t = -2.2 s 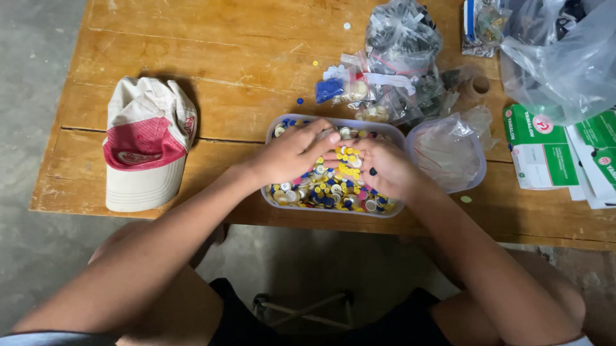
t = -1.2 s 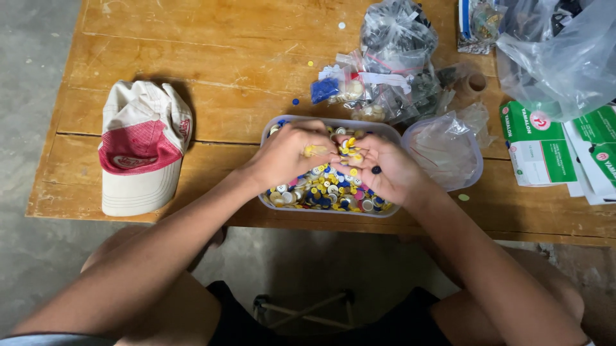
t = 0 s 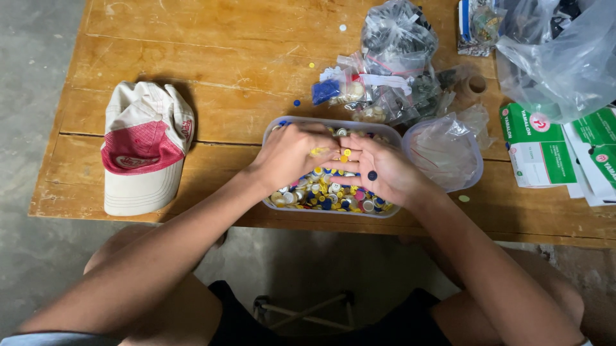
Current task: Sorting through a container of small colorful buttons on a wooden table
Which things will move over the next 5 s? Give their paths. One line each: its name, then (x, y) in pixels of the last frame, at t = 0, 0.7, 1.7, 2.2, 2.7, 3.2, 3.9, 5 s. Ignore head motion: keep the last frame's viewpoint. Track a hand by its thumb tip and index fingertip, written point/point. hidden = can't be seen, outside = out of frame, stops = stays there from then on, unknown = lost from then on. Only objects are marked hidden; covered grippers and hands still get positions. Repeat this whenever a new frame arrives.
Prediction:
small clear bag of yellow buttons: (319, 152) (315, 145) (323, 162) (323, 164) (311, 148) (320, 167) (326, 169) (319, 151)
handful of yellow buttons: (346, 155) hidden (350, 160) (347, 161) hidden hidden (366, 150) hidden
left hand: (331, 154)/(331, 159) (329, 152)/(332, 146) (328, 172)/(339, 165) (331, 169)/(338, 166) (326, 155)/(331, 149) (319, 174)/(323, 167) (317, 170)/(324, 170) (319, 159)/(322, 159)
right hand: (348, 135)/(327, 141) (347, 146)/(341, 150) (359, 132)/(330, 135) (355, 135)/(326, 137) (344, 148)/(338, 161) (342, 172)/(340, 159) (368, 141)/(355, 139) (334, 174)/(331, 167)

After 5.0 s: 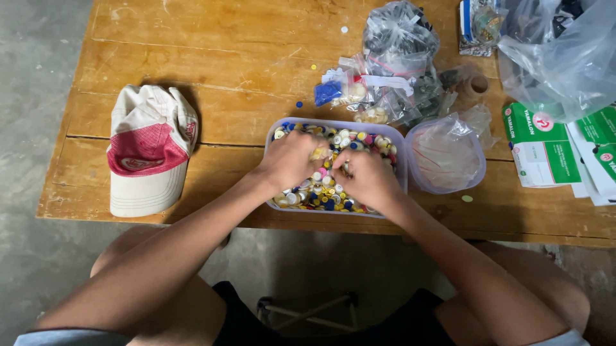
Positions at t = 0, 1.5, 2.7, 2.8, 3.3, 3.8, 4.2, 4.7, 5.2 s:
small clear bag of yellow buttons: (321, 153) (334, 161) (324, 144) (322, 142) (327, 147) (329, 149) (319, 140) (320, 143) (320, 151)
left hand: (321, 161)/(324, 161) (339, 163)/(359, 150) (341, 149)/(344, 144) (338, 148)/(342, 143) (337, 156)/(339, 150) (345, 157)/(343, 151) (337, 147)/(328, 145) (332, 149)/(331, 149) (325, 161)/(326, 163)
right hand: (336, 175)/(333, 168) (365, 135)/(337, 142) (345, 147)/(346, 145) (345, 142)/(340, 145) (350, 143)/(333, 156) (344, 149)/(335, 158) (352, 155)/(333, 150) (355, 160)/(354, 157) (353, 167)/(352, 163)

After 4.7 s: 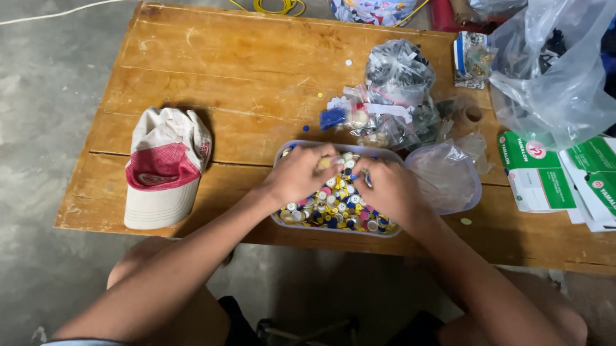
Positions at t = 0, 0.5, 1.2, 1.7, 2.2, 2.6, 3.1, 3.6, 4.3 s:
small clear bag of yellow buttons: (324, 163) (324, 171) (335, 187) (339, 188) (336, 186) (343, 192) (341, 192) (343, 192) (341, 179)
left hand: (336, 169)/(334, 169) (329, 180)/(330, 182) (326, 192)/(328, 193) (329, 187)/(329, 192) (324, 190)/(332, 189) (332, 201)/(335, 200) (326, 195)/(328, 194) (327, 191)/(332, 190) (351, 181)/(355, 180)
right hand: (357, 180)/(355, 178) (355, 187)/(354, 183) (347, 195)/(346, 188) (349, 196)/(348, 192) (347, 185)/(350, 185) (385, 157)/(377, 156) (383, 183)/(369, 186) (370, 206)/(372, 203) (380, 198)/(382, 202)

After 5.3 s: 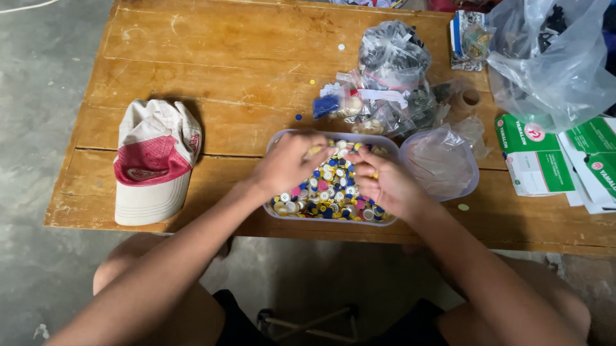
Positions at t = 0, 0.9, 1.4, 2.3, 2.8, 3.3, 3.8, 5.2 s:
small clear bag of yellow buttons: (315, 152) (341, 196) (326, 175) (339, 176) (322, 155) (326, 159) (324, 153) (322, 164)
handful of yellow buttons: hidden hidden hidden hidden (370, 172) (359, 178) hidden (376, 177)
left hand: (324, 155)/(330, 157) (334, 206)/(338, 195) (318, 181)/(323, 171) (325, 182)/(336, 174) (331, 160)/(333, 160) (341, 161)/(350, 162) (337, 157)/(344, 155) (317, 177)/(320, 169)
right hand: (361, 150)/(350, 160) (364, 192)/(367, 185) (352, 176)/(348, 175) (351, 187)/(351, 183) (355, 156)/(365, 170) (354, 159)/(341, 164) (354, 160)/(342, 166) (374, 157)/(371, 164)

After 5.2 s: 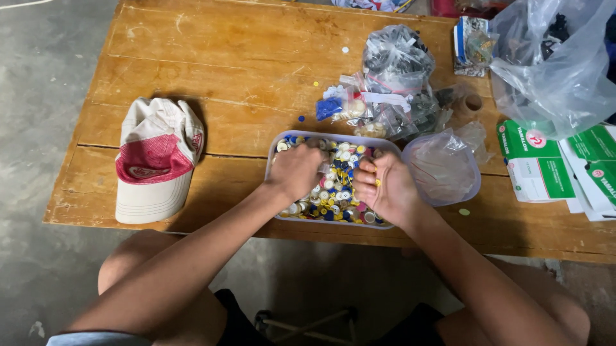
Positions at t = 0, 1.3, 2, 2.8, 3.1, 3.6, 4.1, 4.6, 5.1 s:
small clear bag of yellow buttons: (323, 167) (327, 167) (329, 160) (312, 184) (313, 206) (308, 196) (312, 206) (313, 188) (313, 179)
handful of yellow buttons: (377, 182) hidden (364, 174) (358, 195) hidden hidden hidden hidden hidden
left hand: (318, 181)/(321, 172) (326, 178)/(332, 169) (346, 162)/(356, 161) (317, 186)/(328, 183) (312, 203)/(315, 207) (308, 200)/(305, 196) (309, 210)/(309, 208) (303, 187)/(313, 183) (308, 197)/(314, 198)
right hand: (375, 161)/(373, 168) (345, 194)/(339, 191) (359, 164)/(358, 173) (346, 176)/(329, 170) (349, 189)/(334, 197) (329, 207)/(326, 202) (327, 205)/(324, 205) (334, 197)/(330, 195) (336, 195)/(333, 193)

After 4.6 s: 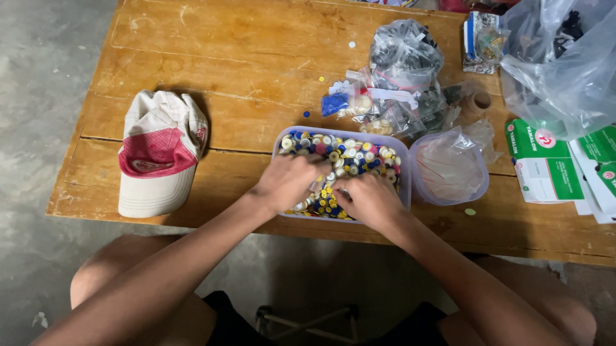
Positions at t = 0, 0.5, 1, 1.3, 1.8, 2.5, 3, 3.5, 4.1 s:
small clear bag of yellow buttons: (318, 183) (318, 174) (319, 164) (319, 157) (330, 159) (309, 182) (305, 185) (312, 170) (321, 152)
handful of yellow buttons: hidden hidden hidden hidden (363, 176) (366, 171) (368, 167) (375, 165) (390, 162)
left hand: (308, 182)/(318, 178) (313, 192)/(318, 193) (317, 189)/(320, 195) (334, 158)/(344, 155) (349, 164)/(359, 159) (336, 129)/(338, 145) (337, 128)/(338, 153) (344, 133)/(344, 160) (349, 156)/(337, 163)
right hand: (340, 193)/(335, 190) (342, 190)/(338, 188) (341, 191)/(336, 187) (347, 169)/(340, 174) (359, 164)/(349, 166) (356, 167)/(350, 183) (367, 151)/(347, 149) (370, 150)/(344, 141) (380, 147)/(362, 128)

